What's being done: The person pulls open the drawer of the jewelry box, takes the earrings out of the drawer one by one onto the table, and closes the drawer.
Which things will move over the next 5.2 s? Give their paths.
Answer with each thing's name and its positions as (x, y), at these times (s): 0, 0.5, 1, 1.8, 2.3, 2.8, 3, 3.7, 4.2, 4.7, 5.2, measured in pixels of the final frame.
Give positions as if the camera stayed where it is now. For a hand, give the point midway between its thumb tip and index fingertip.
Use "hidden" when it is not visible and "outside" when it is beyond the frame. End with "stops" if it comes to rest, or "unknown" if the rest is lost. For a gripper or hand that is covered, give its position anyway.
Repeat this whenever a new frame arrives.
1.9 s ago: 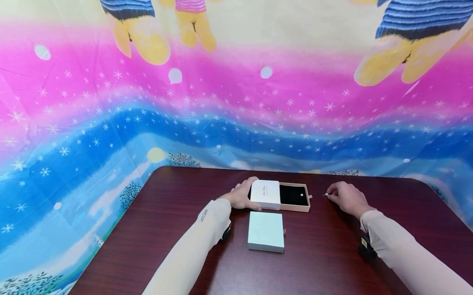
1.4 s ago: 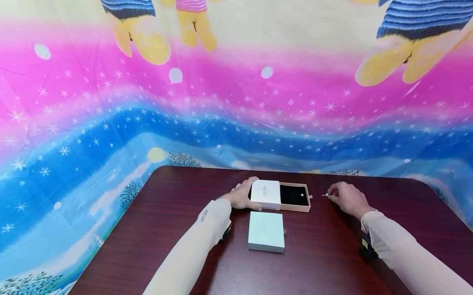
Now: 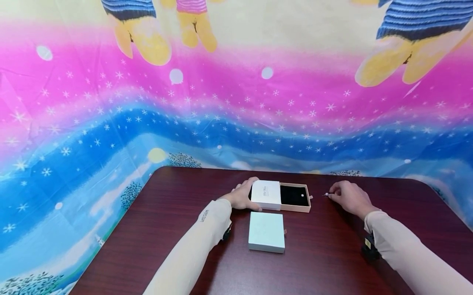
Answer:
right hand: (333, 195) (328, 192) (325, 192) (320, 192) (316, 194) (312, 194) (311, 195) (308, 195) stops

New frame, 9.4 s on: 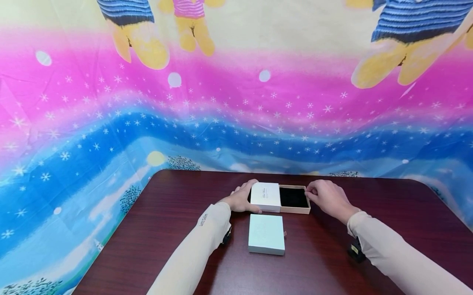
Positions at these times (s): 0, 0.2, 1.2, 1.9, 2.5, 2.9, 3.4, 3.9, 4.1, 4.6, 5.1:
small pearl earring: (305, 193) (308, 192) (311, 191) (316, 191) (319, 193) (321, 194) (323, 196) (321, 197) (321, 198) (323, 198) (325, 199)
right hand: (310, 193) (310, 192) (316, 192) (320, 192) (323, 193) (326, 195) (327, 197) (325, 197) (325, 198) stops

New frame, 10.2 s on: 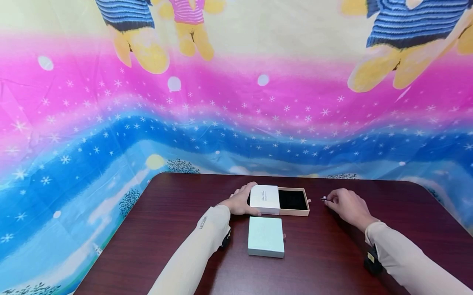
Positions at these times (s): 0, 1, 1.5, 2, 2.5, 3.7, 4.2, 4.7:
right hand: (330, 202) (324, 202) (320, 201) (316, 202) (313, 200) (310, 203) stops

